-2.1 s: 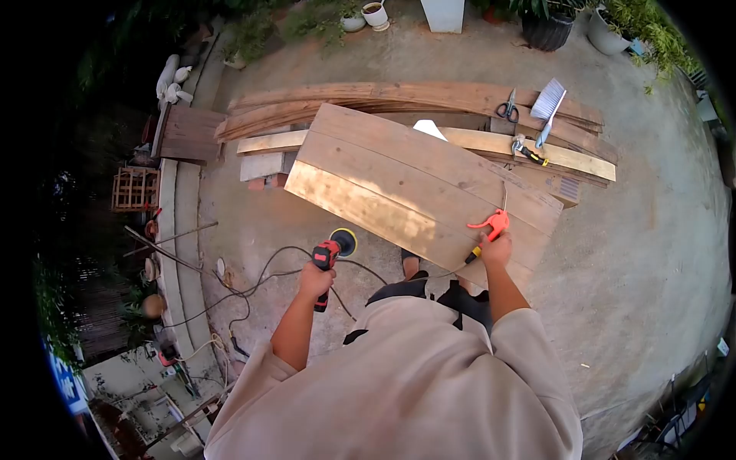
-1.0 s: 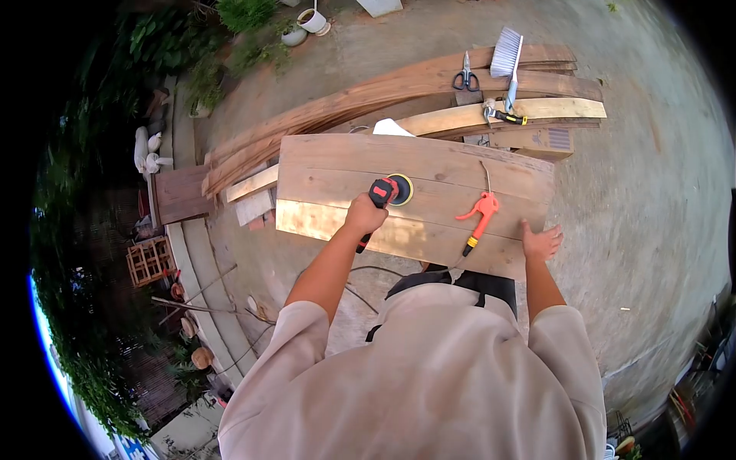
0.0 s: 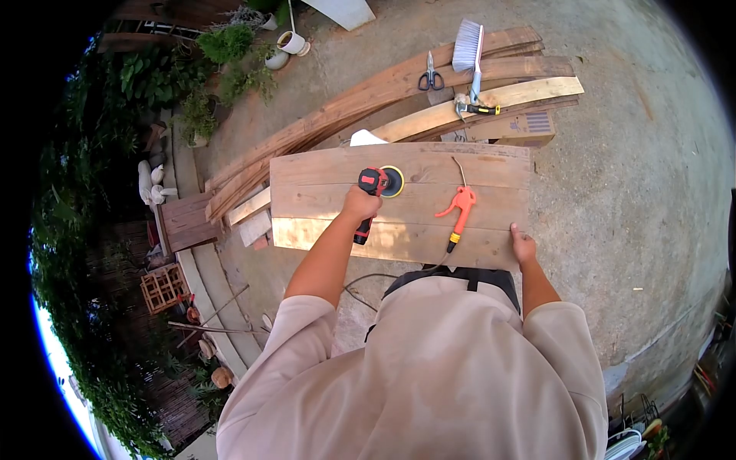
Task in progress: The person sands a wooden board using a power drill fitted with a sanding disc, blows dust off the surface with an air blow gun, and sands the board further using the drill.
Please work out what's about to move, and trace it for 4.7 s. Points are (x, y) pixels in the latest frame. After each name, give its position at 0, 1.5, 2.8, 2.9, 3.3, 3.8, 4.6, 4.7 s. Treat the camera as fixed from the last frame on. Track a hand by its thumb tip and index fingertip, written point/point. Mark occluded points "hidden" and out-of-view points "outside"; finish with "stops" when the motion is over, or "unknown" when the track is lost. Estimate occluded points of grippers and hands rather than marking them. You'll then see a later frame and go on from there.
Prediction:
red and black drill with sanding disc: (374, 183) (374, 213) (358, 220) (356, 220) (360, 214) (363, 204) (372, 187) (372, 191)
left hand: (377, 200)/(376, 201) (375, 233)/(373, 234) (356, 240)/(355, 237) (354, 239)/(352, 237) (358, 234)/(357, 233) (362, 222)/(360, 221) (372, 206)/(370, 206) (371, 209)/(370, 210)

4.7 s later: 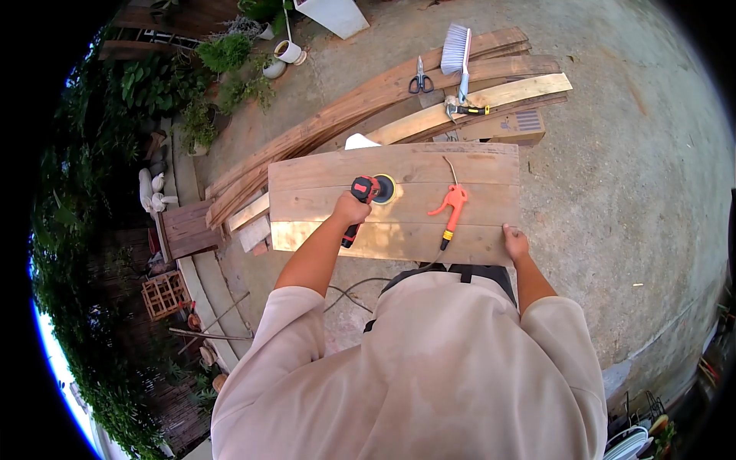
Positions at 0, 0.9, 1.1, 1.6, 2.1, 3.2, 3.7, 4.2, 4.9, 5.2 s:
red and black drill with sanding disc: (366, 190) (347, 186) (354, 187) (336, 185) (333, 189) (344, 194) (343, 202) (338, 208) (334, 202) (328, 204)
left hand: (365, 207)/(364, 208) (349, 203)/(350, 203) (355, 205)/(356, 205) (338, 201)/(338, 203) (336, 205)/(336, 207) (343, 211)/(342, 212) (341, 218)/(340, 218) (336, 223)/(334, 223) (332, 218)/(329, 216) (328, 221)/(326, 220)

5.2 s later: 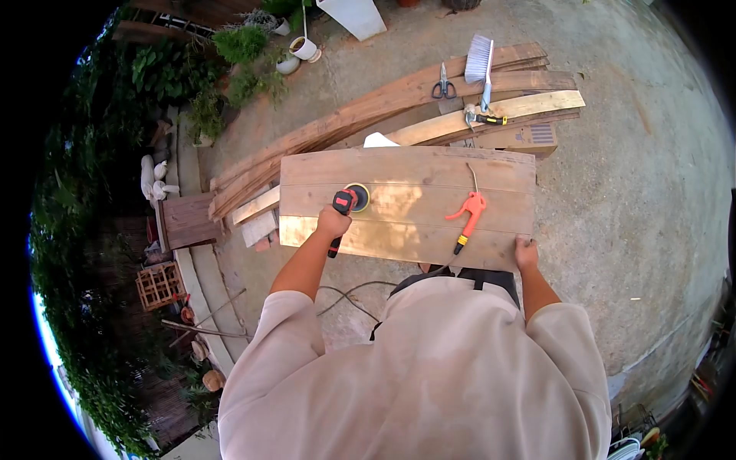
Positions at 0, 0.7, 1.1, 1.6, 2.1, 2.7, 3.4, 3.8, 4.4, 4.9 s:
red and black drill with sanding disc: (346, 201) (354, 185) (350, 182) (365, 184) (340, 188) (351, 185) (332, 186) (315, 201) (341, 200) (362, 216)
left hand: (344, 218)/(343, 217) (355, 202)/(356, 204) (347, 198)/(347, 201) (364, 201)/(363, 204) (342, 207)/(343, 208) (352, 205)/(353, 204) (334, 202)/(334, 204) (320, 218)/(318, 213) (346, 215)/(345, 211) (362, 234)/(363, 227)
right hand: (517, 236)/(533, 239) (503, 237)/(538, 216) (505, 238)/(536, 230) (505, 238)/(535, 229) (505, 239)/(535, 230) (506, 239)/(536, 230) (506, 239)/(535, 232) (505, 241)/(535, 230) (459, 214)/(481, 216) (508, 240)/(536, 241)

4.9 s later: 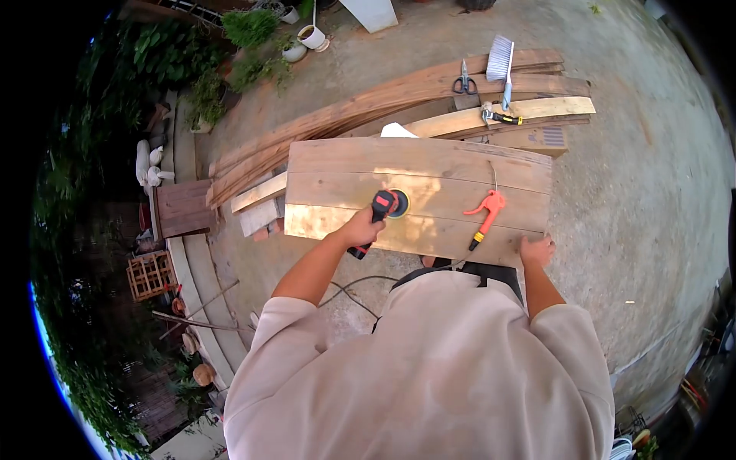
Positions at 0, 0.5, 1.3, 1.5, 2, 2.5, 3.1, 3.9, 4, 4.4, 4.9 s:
red and black drill with sanding disc: (384, 205) (400, 215) (348, 245) (350, 250) (339, 233) (345, 217) (329, 205) (343, 199) (349, 202) stops
left hand: (384, 223)/(384, 217) (408, 242)/(398, 229) (414, 332)/(355, 255) (405, 330)/(358, 259) (368, 269)/(350, 249) (351, 235)/(348, 230) (333, 223)/(333, 219) (350, 216)/(349, 214) (353, 221)/(351, 217) stops
right hand: (524, 237)/(550, 239) (525, 250)/(543, 252) (416, 344)/(417, 330) (401, 345)/(392, 331) (421, 290)/(428, 281) (479, 255)/(487, 239) (484, 252)/(494, 235) (521, 260)/(531, 251) (524, 261)/(534, 253) (529, 265)/(540, 258) (527, 266)/(536, 259)

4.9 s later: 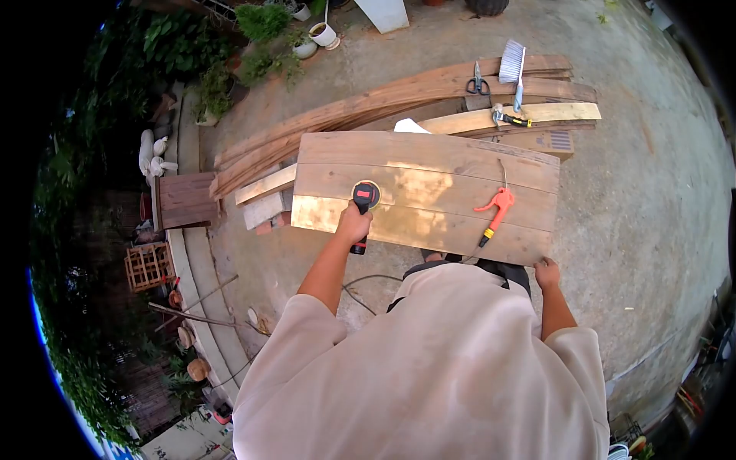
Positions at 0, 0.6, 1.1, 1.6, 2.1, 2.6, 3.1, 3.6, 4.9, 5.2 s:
red and black drill with sanding disc: (365, 197) (374, 200) (383, 196) (394, 198) (400, 199) (420, 200) (430, 191) (434, 195) (443, 177) (438, 202)
left hand: (369, 216)/(363, 210) (377, 217)/(375, 214) (386, 216)/(383, 212) (396, 219)/(392, 215) (403, 219)/(399, 213) (422, 221)/(418, 215) (431, 211)/(427, 207) (435, 216)/(431, 212) (447, 196)/(444, 194) (440, 223)/(436, 219)

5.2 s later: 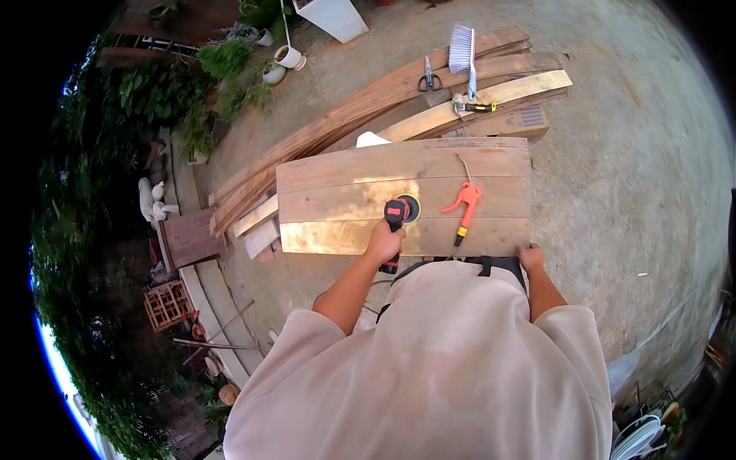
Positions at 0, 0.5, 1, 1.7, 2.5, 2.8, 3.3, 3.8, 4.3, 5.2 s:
red and black drill with sanding disc: (398, 213) (378, 223) (393, 222) (330, 206) (335, 210) (336, 208) (341, 196) (334, 186) (342, 198) (314, 192)
left hand: (402, 233)/(400, 230) (383, 241)/(379, 237) (394, 242)/(389, 235) (340, 221)/(339, 220) (342, 227)/(340, 224) (343, 223)/(341, 219) (347, 212)/(347, 210) (344, 201)/(342, 197) (344, 213)/(342, 211) (322, 202)/(322, 203)
right hand: (518, 246)/(528, 246) (518, 246)/(526, 248) (517, 247)/(524, 247) (517, 251)/(527, 247) (517, 252)/(529, 247) (516, 272)/(520, 271) (464, 266)/(466, 258) (471, 263)/(474, 256) (508, 270)/(507, 266) (509, 250)/(523, 235)

